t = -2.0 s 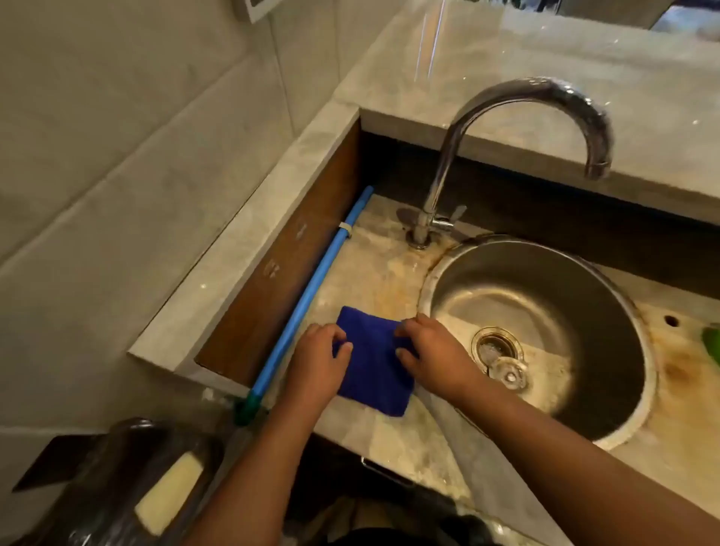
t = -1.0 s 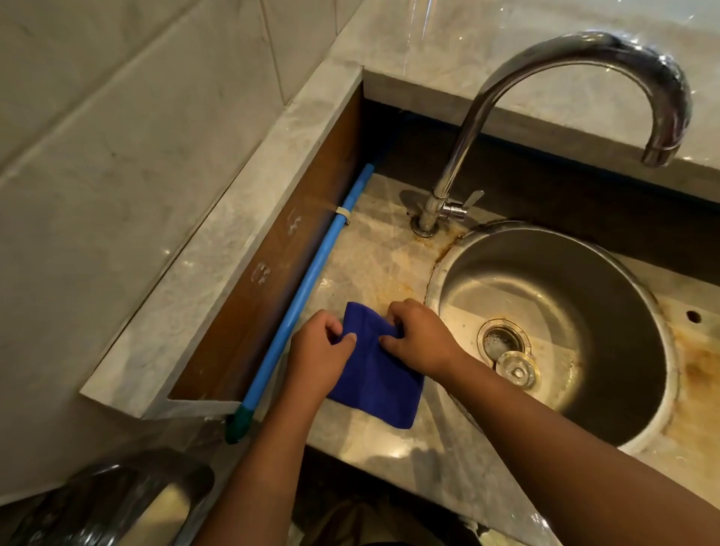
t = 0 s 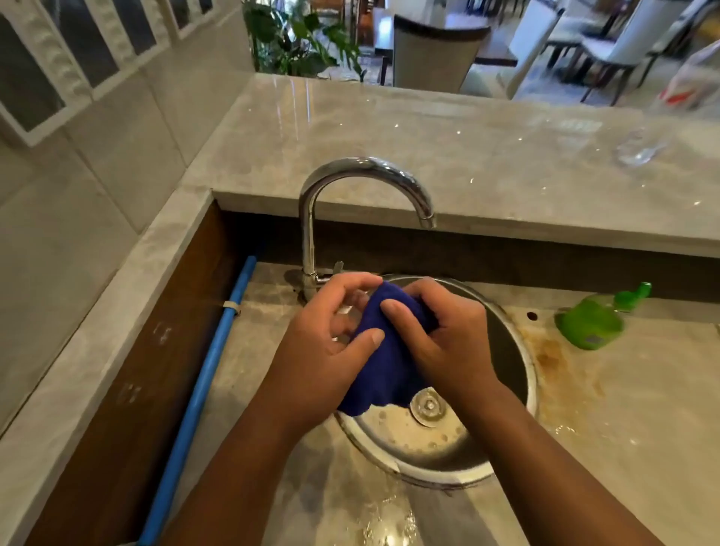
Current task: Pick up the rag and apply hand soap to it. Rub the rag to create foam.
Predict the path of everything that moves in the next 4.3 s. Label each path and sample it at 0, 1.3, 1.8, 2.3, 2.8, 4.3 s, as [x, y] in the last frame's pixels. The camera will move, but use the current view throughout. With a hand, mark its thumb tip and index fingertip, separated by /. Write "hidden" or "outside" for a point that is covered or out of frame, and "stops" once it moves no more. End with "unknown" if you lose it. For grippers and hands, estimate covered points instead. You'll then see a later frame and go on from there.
blue rag: [385, 355] [626, 377] [631, 342] [630, 337] [625, 336] [474, 358]
left hand: [380, 328]/[385, 276] [627, 351]/[621, 342] [628, 329]/[619, 321] [624, 329]/[619, 316] [623, 325]/[609, 314] [448, 329]/[477, 326]
right hand: [385, 299]/[388, 302] [594, 296]/[599, 315] [635, 265]/[625, 265] [586, 257]/[577, 280] [587, 272]/[590, 284] [482, 317]/[499, 325]

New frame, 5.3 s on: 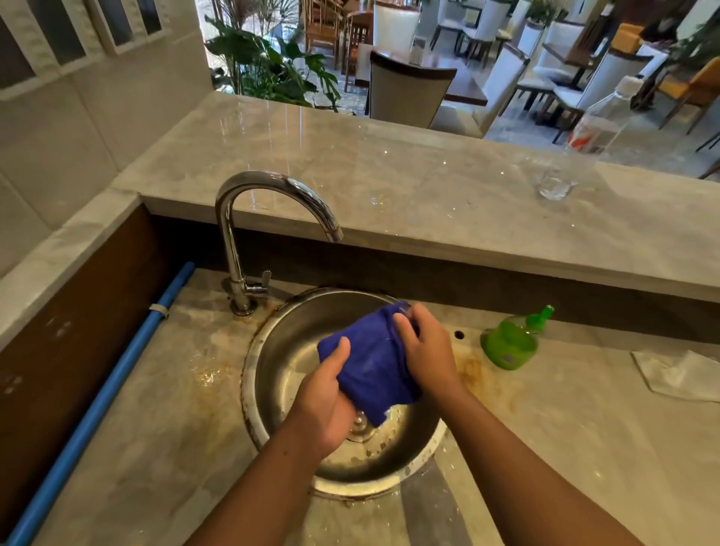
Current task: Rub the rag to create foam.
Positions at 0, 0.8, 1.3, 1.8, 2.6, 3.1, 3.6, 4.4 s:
blue rag: [372, 361] [356, 338] [372, 377] [359, 383] [365, 376] [365, 364] [355, 341] [389, 368]
left hand: [350, 341]/[376, 338] [352, 329]/[384, 332] [358, 343]/[376, 341] [346, 344]/[357, 344] [333, 357]/[343, 359] [331, 323]/[344, 332] [345, 317]/[367, 332] [377, 326]/[396, 335]
right hand: [395, 313]/[397, 329] [348, 341]/[357, 357] [412, 328]/[373, 351] [397, 336]/[378, 343] [399, 325]/[387, 337] [393, 326]/[395, 338] [360, 339]/[353, 362] [404, 321]/[393, 340]

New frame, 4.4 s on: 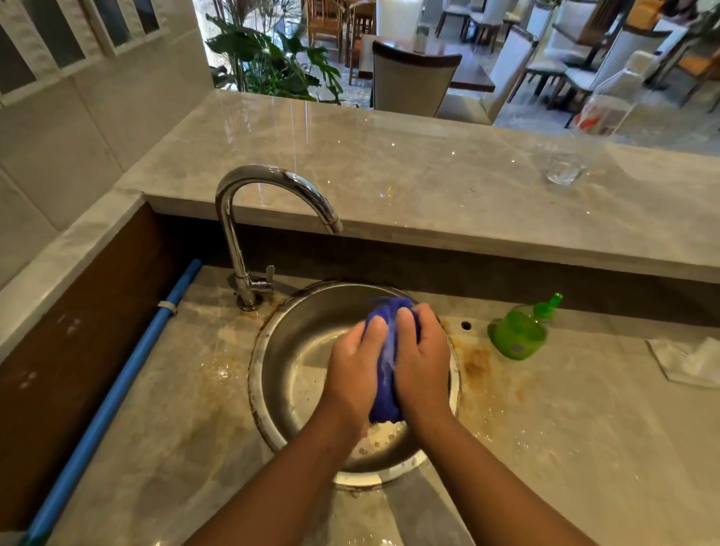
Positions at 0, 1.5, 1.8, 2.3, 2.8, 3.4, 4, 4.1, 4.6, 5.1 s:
blue rag: [389, 358] [395, 372] [355, 343] [403, 382] [428, 386] [397, 351] [324, 350] [312, 342] [332, 336] [328, 320]
left hand: [376, 316]/[396, 325] [390, 333]/[406, 329] [346, 323]/[364, 329] [393, 344]/[408, 341] [413, 347]/[434, 360] [385, 332]/[407, 346] [306, 303]/[320, 307] [302, 301]/[318, 309] [304, 291]/[321, 303] [317, 303]/[335, 314]
right hand: [404, 310]/[392, 330] [384, 320]/[385, 333] [364, 337]/[359, 360] [399, 333]/[398, 343] [425, 330]/[421, 346] [397, 351]/[387, 364] [340, 324]/[330, 339] [315, 334]/[307, 349] [350, 306]/[341, 321] [330, 315]/[324, 329]

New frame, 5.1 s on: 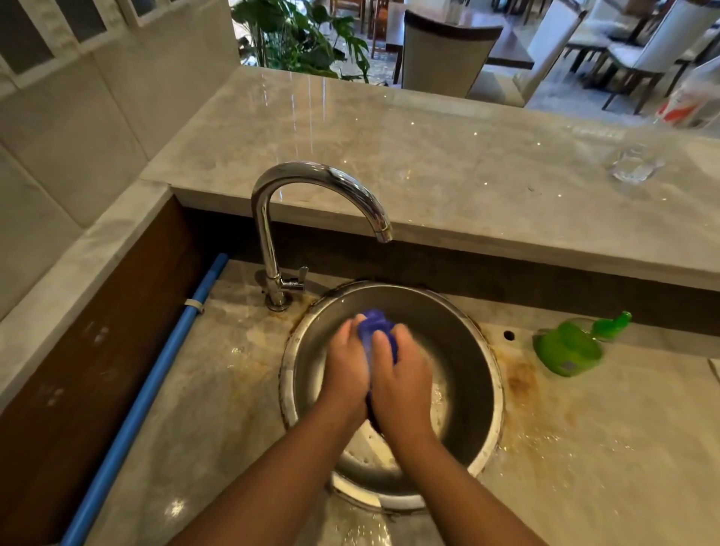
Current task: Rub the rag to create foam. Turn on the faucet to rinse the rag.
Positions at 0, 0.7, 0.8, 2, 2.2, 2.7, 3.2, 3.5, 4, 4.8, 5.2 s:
blue rag: [375, 338] [384, 358] [386, 365] [297, 360] [288, 357] [285, 359] [304, 350] [349, 328] [352, 282] [370, 320] [355, 290]
left hand: [362, 317]/[383, 332] [334, 325]/[378, 341] [345, 329]/[390, 344] [294, 368]/[299, 342] [289, 365]/[292, 338] [281, 362]/[288, 337] [299, 352]/[305, 327] [348, 338]/[353, 307] [352, 278]/[372, 288] [354, 289]/[362, 296] [353, 293]/[372, 300]
right hand: [377, 333]/[370, 348] [411, 305]/[394, 308] [411, 307]/[393, 310] [300, 263]/[295, 282] [298, 265]/[294, 280] [300, 278]/[296, 282] [325, 286]/[311, 304] [370, 294]/[352, 309] [340, 278]/[348, 281] [388, 270]/[387, 278] [353, 283]/[358, 289]

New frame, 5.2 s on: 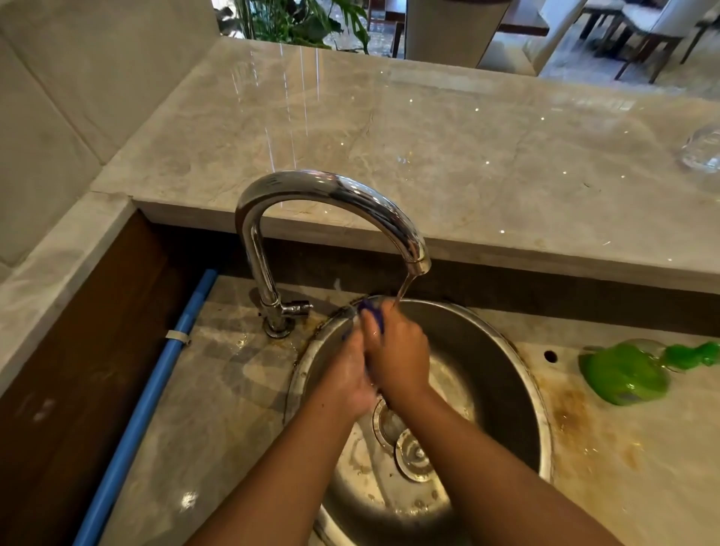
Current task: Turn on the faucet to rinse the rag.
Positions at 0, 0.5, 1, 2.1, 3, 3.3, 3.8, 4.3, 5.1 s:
blue rag: [371, 315] [362, 310] [372, 343] [385, 340] [378, 318] [384, 337] [374, 335] [381, 338] [376, 330]
left hand: [369, 321]/[392, 327] [367, 307]/[391, 312] [362, 326]/[352, 318] [397, 329]/[392, 314] [372, 309]/[377, 309] [376, 309]/[385, 316] [352, 301]/[359, 301] [369, 309]/[377, 302] [347, 299]/[354, 294]
right hand: [368, 308]/[374, 312] [357, 303]/[364, 308] [399, 294]/[388, 298] [409, 297]/[403, 300] [379, 305]/[381, 310] [386, 320]/[381, 327] [391, 312]/[384, 309] [400, 303]/[380, 311] [405, 290]/[405, 291]

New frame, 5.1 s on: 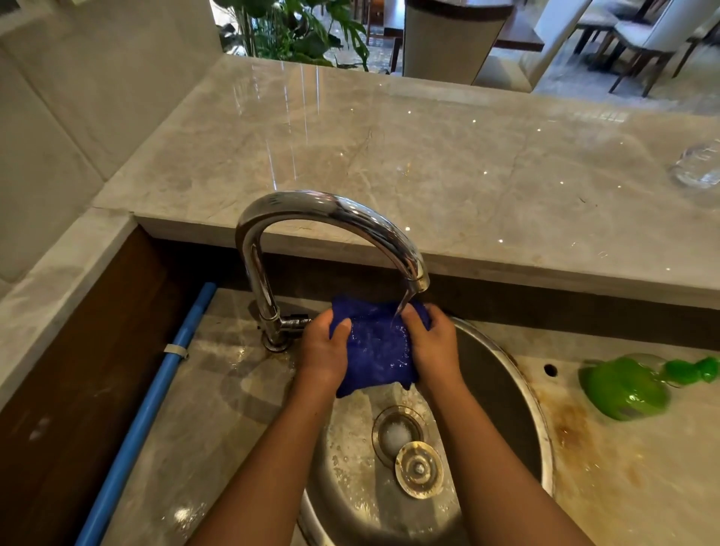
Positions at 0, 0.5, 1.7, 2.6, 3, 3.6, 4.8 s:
blue rag: [376, 344] [386, 361] [384, 363] [392, 332] [389, 362] [389, 351] [389, 359]
left hand: [346, 313]/[354, 308] [392, 319]/[392, 325] [359, 347]/[366, 338] [370, 321]/[401, 335] [395, 337]/[390, 323] [375, 340]/[378, 312] [372, 308]/[379, 312]
right hand: [404, 304]/[404, 305] [398, 314]/[397, 315] [405, 324]/[398, 319] [374, 326]/[385, 324] [405, 318]/[398, 325] [389, 333]/[410, 316] [405, 314]/[379, 333]

